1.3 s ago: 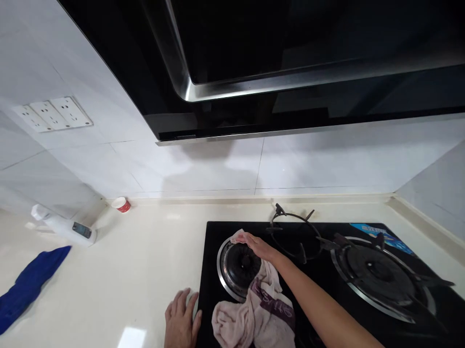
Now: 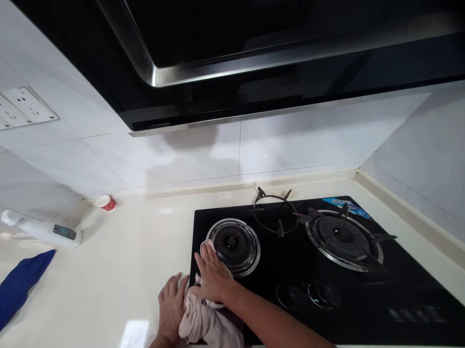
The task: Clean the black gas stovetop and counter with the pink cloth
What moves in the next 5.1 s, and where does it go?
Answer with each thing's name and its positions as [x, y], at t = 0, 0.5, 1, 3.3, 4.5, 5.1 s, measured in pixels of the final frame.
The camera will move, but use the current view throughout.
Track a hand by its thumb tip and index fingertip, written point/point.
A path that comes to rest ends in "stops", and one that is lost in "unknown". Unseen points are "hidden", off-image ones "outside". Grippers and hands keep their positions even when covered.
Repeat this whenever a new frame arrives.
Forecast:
pink cloth: [206, 314] [223, 311] [258, 286] [246, 306] [263, 273] [239, 338]
right hand: [192, 292]/[197, 254] [241, 283]/[237, 283] [288, 251]/[297, 245] [245, 288]/[243, 270] [258, 296]/[256, 286] outside

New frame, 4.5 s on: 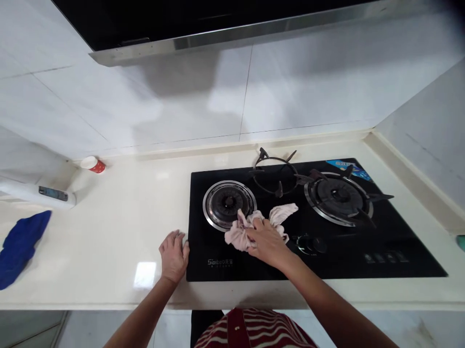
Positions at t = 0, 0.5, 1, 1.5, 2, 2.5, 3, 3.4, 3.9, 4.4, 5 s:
pink cloth: [256, 227] [231, 275] outside [244, 249] [174, 275] [317, 267] [165, 285] [195, 262] [206, 249] [174, 202] [173, 257]
left hand: [186, 242]/[185, 234] [186, 243]/[186, 234] [186, 244]/[187, 236] [182, 243]/[183, 233] [163, 241]/[169, 234] [167, 258]/[169, 246] [161, 260]/[165, 251] [143, 268]/[151, 257] [234, 266]/[235, 245] [187, 202]/[187, 194] [188, 255]/[189, 245]
right hand: [250, 246]/[248, 238] [231, 301]/[228, 293] outside/[321, 343] [245, 259]/[253, 241] [157, 296]/[159, 275] [318, 278]/[331, 270] [165, 298]/[174, 281] [215, 253]/[219, 240] [241, 257]/[245, 242] [241, 255]/[245, 241] [247, 256]/[247, 242]

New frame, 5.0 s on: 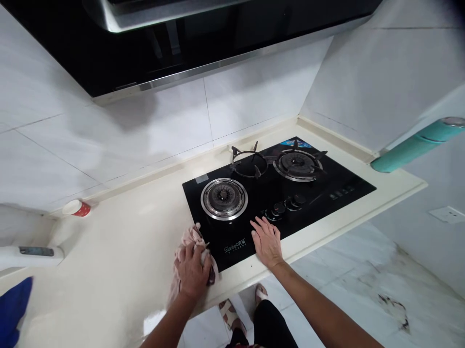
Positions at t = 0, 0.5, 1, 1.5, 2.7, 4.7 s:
pink cloth: [192, 263] [228, 274] [360, 301] [339, 208] [286, 187] [201, 266]
left hand: [206, 254]/[203, 246] [258, 285]/[252, 265] [356, 289]/[353, 275] [235, 265]/[227, 247] [247, 275]/[229, 251] [206, 306]/[191, 285]
right hand: [255, 232]/[250, 222] [282, 250]/[271, 242] unknown

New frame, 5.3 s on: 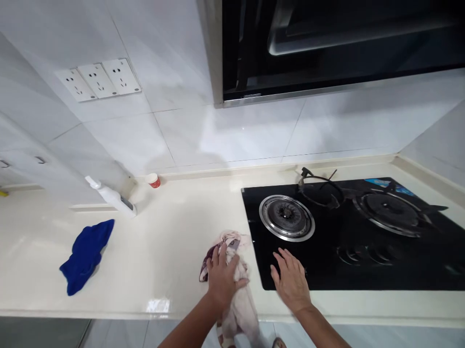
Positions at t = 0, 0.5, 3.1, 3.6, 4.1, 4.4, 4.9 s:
pink cloth: [231, 276] [240, 231] [198, 218] [187, 248] [162, 259] [229, 300] [112, 300]
left hand: [246, 279]/[237, 255] [251, 229]/[247, 221] [213, 221]/[204, 211] [203, 255]/[197, 244] [185, 263]/[181, 257] [250, 337]/[240, 307] [118, 300]/[107, 293]

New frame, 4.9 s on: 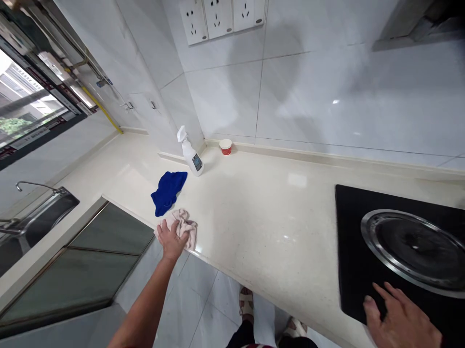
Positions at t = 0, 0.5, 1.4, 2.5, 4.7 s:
pink cloth: [182, 229] [224, 255] [350, 334] [377, 340] outside
left hand: [186, 232]/[179, 222] [234, 260]/[224, 248] outside/[358, 332] [312, 312]/[306, 299] outside
right hand: [369, 298]/[371, 285] [364, 295]/[371, 282] outside outside outside

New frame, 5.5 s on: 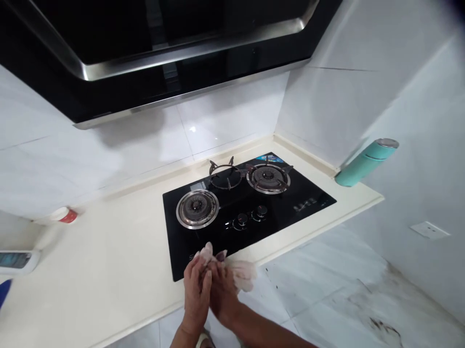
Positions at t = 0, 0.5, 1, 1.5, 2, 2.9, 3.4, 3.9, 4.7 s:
pink cloth: [224, 269] [202, 279] [225, 237] [227, 238] [183, 318] [133, 347] [85, 326] [43, 301] [83, 275]
left hand: [207, 273]/[204, 261] [168, 300]/[172, 286] [219, 269]/[213, 248] [248, 240]/[235, 215] [199, 305]/[198, 291] [99, 337]/[119, 312] outside/[80, 324] [37, 302]/[47, 293] [30, 311]/[47, 309]
right hand: [207, 282]/[200, 268] [209, 258]/[203, 258] [257, 238]/[255, 234] [255, 237]/[256, 230] [255, 238]/[256, 232] [148, 347]/[165, 329] [114, 262]/[127, 263] [10, 248]/[37, 243] [131, 277]/[137, 286]

